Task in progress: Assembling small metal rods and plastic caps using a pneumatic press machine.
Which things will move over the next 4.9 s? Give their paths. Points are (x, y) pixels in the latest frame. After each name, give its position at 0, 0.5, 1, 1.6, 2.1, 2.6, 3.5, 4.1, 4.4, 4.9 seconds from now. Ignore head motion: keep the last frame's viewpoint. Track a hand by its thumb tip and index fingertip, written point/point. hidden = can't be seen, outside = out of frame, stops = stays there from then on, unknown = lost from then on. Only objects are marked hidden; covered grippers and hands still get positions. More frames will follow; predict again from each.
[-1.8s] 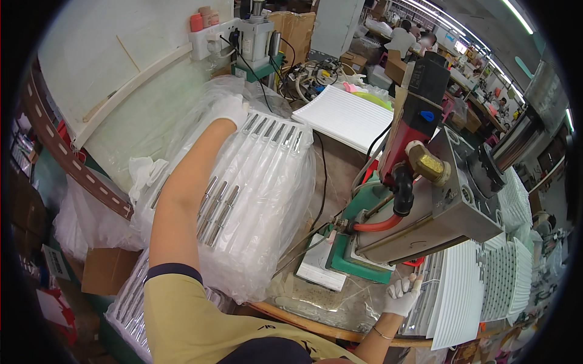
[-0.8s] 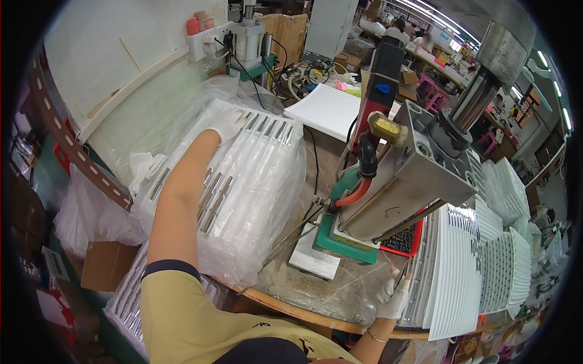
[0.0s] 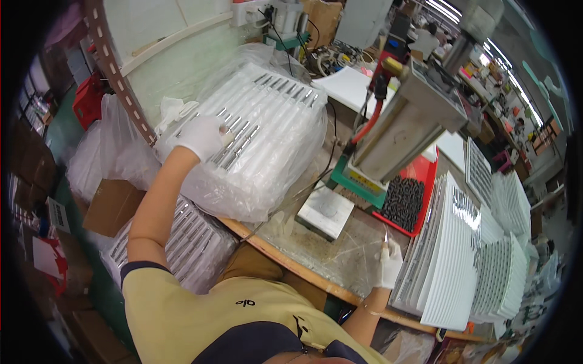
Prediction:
metal tweezers: (386, 239) (393, 219) (389, 212) (389, 210) (373, 240) (424, 280) (428, 272) (404, 238) (387, 216) (345, 240)
shiny silver tube: (248, 139) (228, 159) (215, 178) (333, 230) (357, 232) (351, 249) (341, 238) (333, 223) (344, 221) (330, 233)
slim silver rod insert: hidden hidden hidden hidden hidden hidden hidden hidden (391, 221) (343, 234)
small black plastic cap: hidden hidden hidden hidden (363, 235) (347, 247) (335, 236) (326, 225) (342, 221) hidden
left hand: (230, 137)/(222, 132) (229, 169)/(220, 159) (213, 183)/(211, 177) (324, 239)/(327, 229) (350, 236)/(350, 229) (340, 251)/(341, 244) (329, 243)/(331, 236) (322, 231)/(323, 224) (334, 227)/(335, 222) (332, 243)/(328, 232)
right hand: (386, 243)/(386, 239) (392, 223)/(396, 223) (390, 217)/(391, 216) (392, 216)/(393, 217) (377, 246)/(378, 242) (416, 289)/(423, 293) (430, 283)/(430, 284) (448, 211)/(450, 215) (383, 222)/(386, 219) (333, 238)/(340, 229)

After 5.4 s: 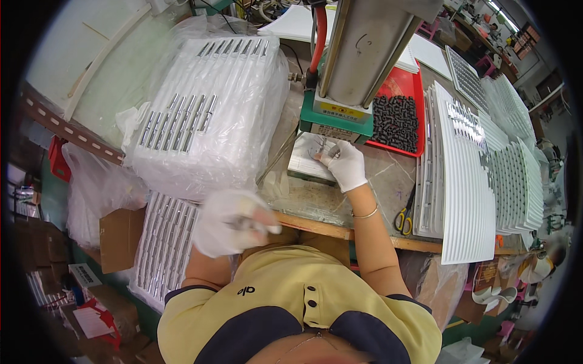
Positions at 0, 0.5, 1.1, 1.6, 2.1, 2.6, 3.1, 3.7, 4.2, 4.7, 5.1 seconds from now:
metal tweezers: (334, 151) (382, 171) (384, 153) (367, 129) (363, 130) (355, 152) (355, 164) (372, 152) (367, 160) (362, 169) (347, 170)
shiny silver tube: (187, 141) (180, 138) (178, 138) (290, 192) (311, 175) (328, 163) (335, 171) (336, 168) (323, 167) (325, 173) (327, 167)
small black plastic cap: hidden hidden hidden hidden hidden (340, 154) (346, 167) (341, 166) (327, 166) hidden hidden
left hand: (263, 222)/(267, 211) (190, 143)/(177, 136) (188, 144)/(178, 140) (288, 196)/(292, 184) (312, 181)/(315, 170) (330, 172)/(329, 161) (338, 180)/(336, 166) (340, 178)/(338, 166) (325, 175)/(324, 164) (333, 183)/(330, 172) (328, 179)/(318, 161)
right hand: (316, 157)/(326, 146) (373, 172)/(377, 169) (387, 158)/(387, 156) (373, 133)/(378, 132) (366, 136)/(368, 133) (362, 157)/(360, 152) (366, 169)/(366, 167) (385, 157)/(382, 150) (446, 122)/(453, 126) (352, 166)/(355, 154) (335, 172)/(339, 159)

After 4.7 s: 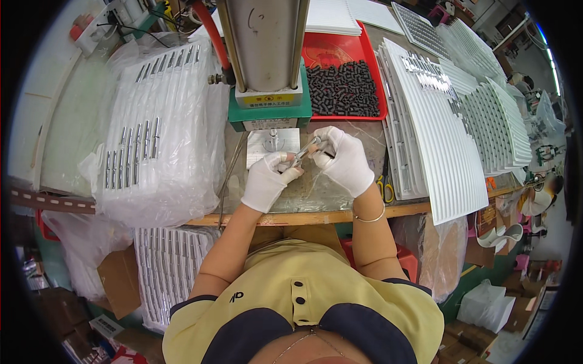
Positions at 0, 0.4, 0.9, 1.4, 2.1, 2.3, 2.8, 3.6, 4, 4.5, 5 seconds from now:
metal tweezers: (325, 151) (311, 156) (283, 137) (312, 164) (341, 145) (338, 144) (354, 118) (336, 106) (335, 152) (413, 71) (381, 103)
shiny silver tube: (273, 140) (273, 140) (231, 145) (281, 185) (306, 201) (306, 207) (127, 177) (235, 170) (306, 156) (297, 158) (287, 156)
shiny silver tube: (290, 164) (289, 157) (275, 140) stops
shiny silver tube: hidden hidden hidden hidden hidden hidden hidden (252, 178) (314, 158) (308, 157) (298, 157)
slim silver rod insert: (273, 133) (273, 133) (228, 140) (290, 174) (314, 184) hidden hidden hidden hidden hidden hidden
slim silver rod insert: (308, 147) (303, 148) (276, 134) stops
small black plastic cap: hidden hidden hidden hidden hidden hidden hidden (324, 107) (323, 154) (306, 158) (298, 156)
left hand: (300, 172)/(295, 161) (294, 169)/(280, 152) (244, 150)/(242, 145) (291, 185)/(282, 176) (298, 194)/(309, 200) (307, 204)/(309, 206) (149, 170)/(147, 170) (250, 183)/(246, 177) (318, 164)/(308, 156) (306, 161)/(304, 158) (299, 169)/(291, 157)
right hand: (314, 151)/(314, 138) (299, 161)/(300, 146) (273, 147)/(281, 131) (291, 170)/(291, 165) (355, 146)/(332, 153) (343, 146)/(316, 164) (359, 113)/(356, 116) (340, 109)/(342, 107) (347, 155)/(347, 150) (414, 74)/(421, 79) (420, 81)/(426, 84)

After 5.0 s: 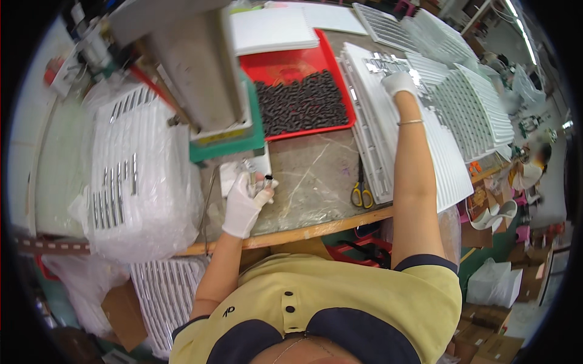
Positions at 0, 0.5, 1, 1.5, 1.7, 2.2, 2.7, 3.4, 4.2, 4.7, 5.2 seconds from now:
metal tweezers: (345, 111) (295, 175) (281, 172) (252, 157) (274, 166) (282, 157) (292, 148) (305, 151) (292, 113) (302, 120) (282, 182)
shiny silver tube: (252, 182) (257, 182) (241, 178) (210, 175) (217, 192) (252, 194) (269, 203) (273, 242) (126, 186) (124, 191) (255, 190)
shiny silver tube: (246, 167) (246, 167) (246, 167) (213, 174) (226, 195) (260, 189) (267, 209) (280, 253) (130, 187) (127, 186) (260, 189)
shiny silver tube: (265, 180) (264, 189) (260, 178) (245, 163) stops
shiny silver tube: hidden hidden hidden hidden hidden hidden hidden (131, 190) (136, 178) (135, 180) (270, 187)
slim silver rod insert: (240, 160) (240, 160) (240, 160) (203, 170) (219, 173) (261, 182) (271, 206) (288, 244) hidden hidden hidden
slim silver rod insert: hidden (274, 177) (274, 167) (244, 158) (240, 160) stops
small black plastic cap: hidden hidden hidden hidden hidden hidden hidden hidden hidden (294, 118) (273, 186)
left hand: (272, 190)/(262, 179) (273, 193)/(265, 187) (262, 180)/(249, 177) (224, 179)/(220, 175) (237, 195)/(238, 192) (264, 198)/(255, 192) (281, 212)/(279, 208) (272, 249)/(287, 255) (139, 189)/(130, 189) (146, 190)/(141, 186) (275, 196)/(264, 186)
right hand: (386, 80)/(392, 81) (281, 178)/(280, 168) (267, 181)/(267, 170) (246, 166)/(255, 158) (257, 174)/(263, 162) (273, 180)/(273, 171) (304, 148)/(285, 162) (308, 158)/(302, 186) (293, 113)/(301, 114) (309, 121)/(311, 120) (296, 178)/(299, 173)

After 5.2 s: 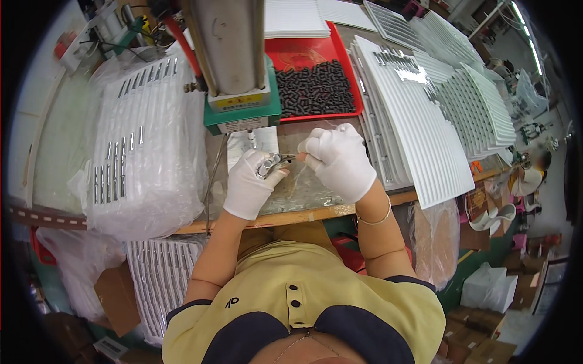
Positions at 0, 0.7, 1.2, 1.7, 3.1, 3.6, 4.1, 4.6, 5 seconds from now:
metal tweezers: (293, 157) hidden hidden (283, 153) (304, 150) (311, 130) (319, 118) (301, 103) (291, 98)
shiny silver tube: (264, 167) (258, 166) (257, 153) (246, 170) (262, 175) (279, 188) (125, 130) (122, 137) (225, 173)
shiny silver tube: (271, 163) (265, 164) (263, 154) (252, 167) (266, 172) (282, 188) (128, 129) (127, 135) (230, 172)
shiny silver tube: (252, 139) (252, 139) (252, 139) (252, 139) (276, 167) (283, 189) (129, 127) (126, 138) (179, 149)
shiny silver tube: (280, 164) (276, 164) (277, 154) (263, 166) (253, 144) stops
shiny silver tube: hidden hidden hidden hidden hidden (141, 137) (140, 134) (137, 134) (240, 167)
slim silver rod insert: (251, 133) (251, 133) (251, 133) (251, 133) (279, 160) hidden hidden hidden hidden
slim silver rod insert: hidden hidden (389, 64) (271, 154) (251, 137) stops
left hand: (283, 174)/(274, 163) (281, 174)/(275, 163) (280, 163)/(274, 156) (273, 171)/(265, 166) (279, 181)/(272, 177) (288, 197)/(278, 193) (142, 140)/(130, 137) (142, 144)/(138, 135) (247, 178)/(237, 165)
right hand: (307, 155)/(310, 150) (378, 81)/(377, 83) (386, 72)/(390, 74) (270, 164)/(273, 153) (288, 157)/(284, 154) (315, 134)/(300, 144) (322, 120)/(322, 120) (305, 105)/(310, 107) (295, 100)/(302, 104)

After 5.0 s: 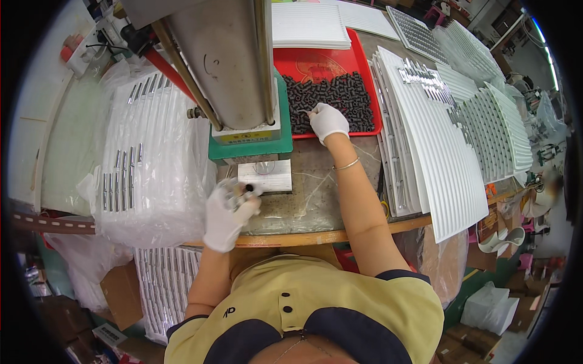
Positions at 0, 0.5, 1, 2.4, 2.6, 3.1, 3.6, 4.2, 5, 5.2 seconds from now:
metal tweezers: (305, 111) (305, 114) (304, 175) hidden (301, 174) (290, 182) (269, 157) (294, 180) (310, 157) (314, 151)
shiny silver tube: (232, 195) (257, 179) (275, 180) (265, 178) (260, 186) (259, 184) (237, 162) (256, 193) (281, 218) (275, 212)
shiny silver tube: (237, 194) (262, 176) (282, 178) (272, 175) (265, 185) (264, 182) (261, 188) (258, 196) (285, 219) (279, 212)
shiny silver tube: (185, 169) (258, 186) (277, 187) (267, 185) (260, 193) (258, 192) (257, 194) (255, 197) (280, 229) (275, 218)
shiny silver tube: (265, 167) (265, 167) (265, 167) (265, 167) (265, 167) (265, 167) (242, 162) (270, 195) (276, 200) (277, 210)
shiny silver tube: (247, 189) (272, 177) (288, 178) (281, 175) (276, 185) (276, 181) (261, 161) stops
slim silver rod insert: hidden hidden hidden (297, 162) (284, 176) (283, 175) (273, 165) (261, 154) stops
small black plastic cap: hidden (297, 113) (293, 177) (285, 171) hidden hidden hidden hidden hidden hidden
left hand: (254, 202)/(245, 186) (276, 188)/(267, 178) (288, 188)/(279, 178) (283, 186)/(275, 179) (281, 193)/(272, 184) (281, 190)/(269, 181) (252, 164)/(245, 155) (272, 202)/(264, 195) (293, 209)/(293, 205) (285, 221)/(278, 217)
right hand: (309, 114)/(316, 118) (308, 116)/(315, 119) (315, 177)/(321, 175) (306, 158)/(306, 151) (288, 177)/(291, 166) (277, 190)/(280, 177) (261, 162)/(269, 149) (279, 195)/(280, 185) (330, 149)/(306, 158) (326, 150)/(304, 165)

